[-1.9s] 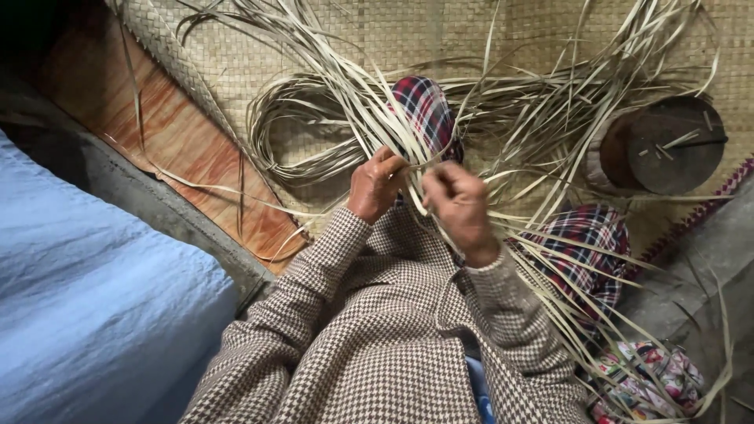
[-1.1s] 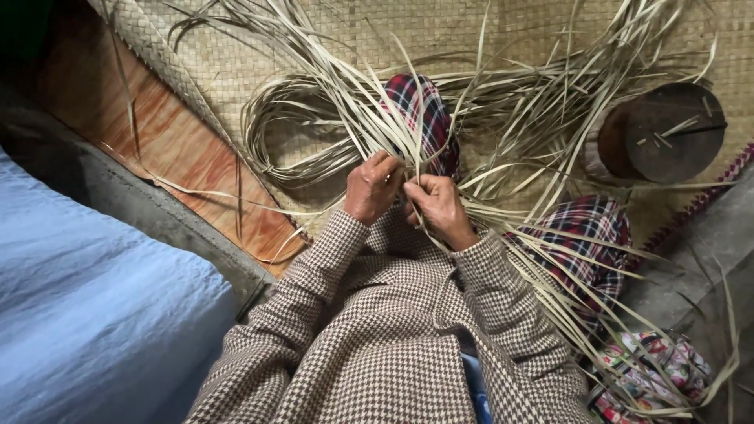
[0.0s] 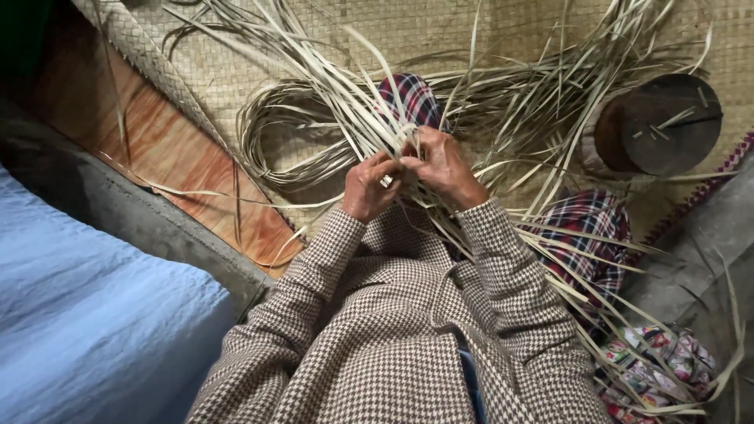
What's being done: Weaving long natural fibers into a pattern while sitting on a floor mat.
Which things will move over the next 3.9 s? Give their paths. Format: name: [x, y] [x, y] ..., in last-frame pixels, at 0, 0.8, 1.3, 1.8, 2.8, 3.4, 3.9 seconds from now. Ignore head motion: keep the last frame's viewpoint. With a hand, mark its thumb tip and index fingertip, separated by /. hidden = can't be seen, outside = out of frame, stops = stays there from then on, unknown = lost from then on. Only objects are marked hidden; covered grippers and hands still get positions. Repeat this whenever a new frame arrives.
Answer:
partly woven bunch of pale fiber strips: [402, 153] [406, 171] [405, 172] [406, 173] [402, 155] [401, 146] [405, 164]
right hand: [398, 163]/[405, 156] [412, 187]/[411, 181] [411, 182]/[422, 181] [405, 186]/[413, 191] [398, 163]/[402, 156] [396, 148]/[398, 142] [414, 192]/[414, 189]

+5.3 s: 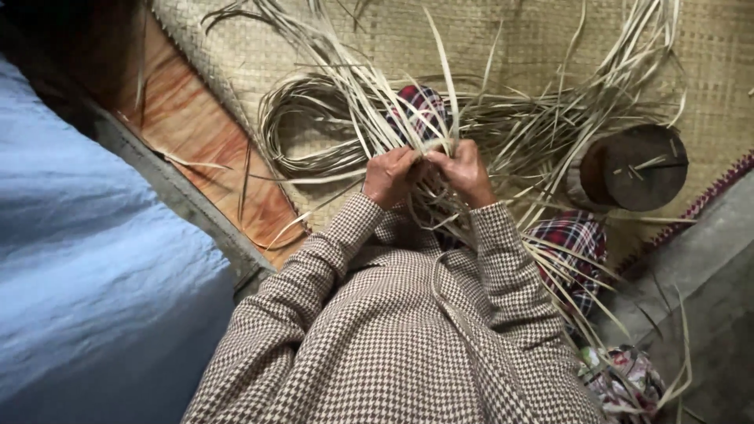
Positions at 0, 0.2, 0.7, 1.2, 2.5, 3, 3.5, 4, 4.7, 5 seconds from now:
partly woven bunch of pale fiber strips: [423, 155] [420, 154] [408, 154] [408, 154] [411, 158] [409, 161] [411, 159] [408, 155] [407, 164] [407, 170]
left hand: [423, 162]/[414, 163] [418, 167]/[410, 162] [409, 175]/[406, 172] [404, 174]/[399, 171] [407, 163]/[405, 161] [406, 155]/[404, 157] [416, 166]/[407, 166] [416, 158]/[408, 154] [412, 153]/[406, 151] [417, 159]/[406, 157]
right hand: [430, 160]/[431, 163] [419, 164]/[424, 157] [411, 152]/[423, 149] [405, 171]/[411, 157] [417, 171]/[420, 167] [426, 168]/[439, 161] [413, 165]/[417, 160] [413, 166]/[419, 159] [585, 227]/[671, 213] [398, 224]/[429, 179]

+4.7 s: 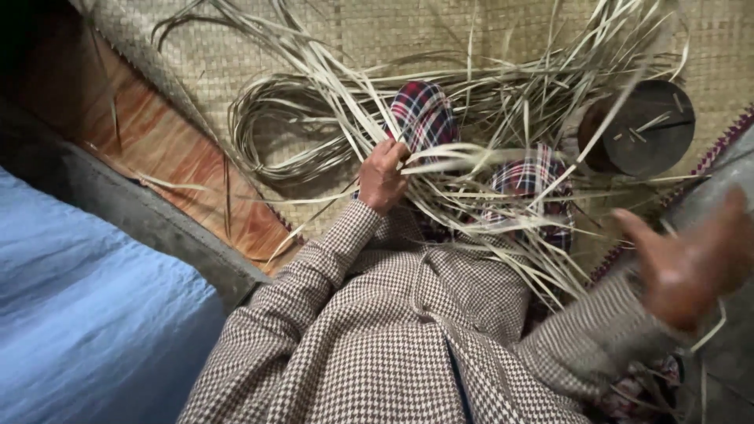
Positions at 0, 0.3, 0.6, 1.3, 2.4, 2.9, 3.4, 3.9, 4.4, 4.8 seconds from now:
partly woven bunch of pale fiber strips: [409, 167] [409, 172] [402, 178] [401, 182] [399, 181] [388, 150] [384, 152] [397, 175] [414, 173] [404, 175]
left hand: [413, 154]/[406, 153] [418, 159]/[406, 158] [382, 85]/[387, 94] [384, 179]/[379, 170] [384, 129]/[407, 139] [353, 107]/[367, 119] [353, 103]/[367, 114] [382, 116]/[388, 131] unknown
right hand: [612, 218]/[711, 195] [408, 237]/[435, 184] [401, 223]/[425, 162] [394, 218]/[422, 165] [433, 177]/[428, 172] [573, 152]/[573, 160] outside/[737, 331] [407, 224]/[419, 156] [423, 202]/[431, 182] [427, 195]/[428, 183]

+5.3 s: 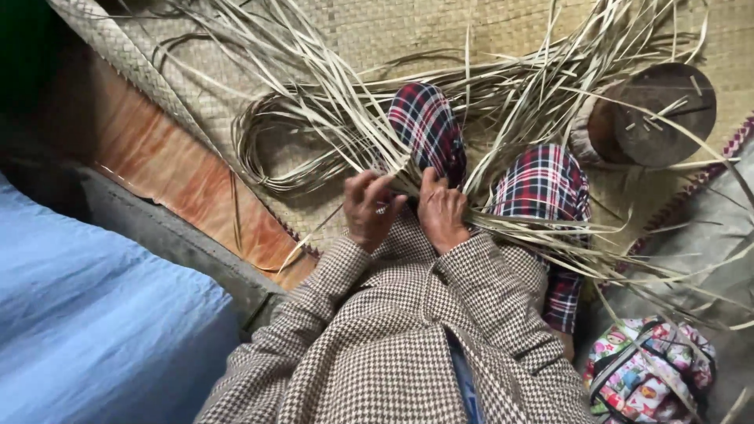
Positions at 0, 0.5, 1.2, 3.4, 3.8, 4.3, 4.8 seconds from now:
partly woven bunch of pale fiber strips: [403, 174] [407, 171] [390, 165] [418, 171] [389, 128] stops
left hand: [405, 193]/[390, 176] [392, 179]/[386, 171] [399, 168]/[394, 167] [419, 181]/[406, 181] [334, 185]/[323, 175] [323, 178]/[313, 178] [330, 192]/[319, 193]
right hand: [431, 191]/[431, 173] [441, 209]/[440, 194] [434, 219]/[434, 197] outside [524, 145]/[512, 152] [461, 124]/[466, 122] [450, 128]/[456, 125]

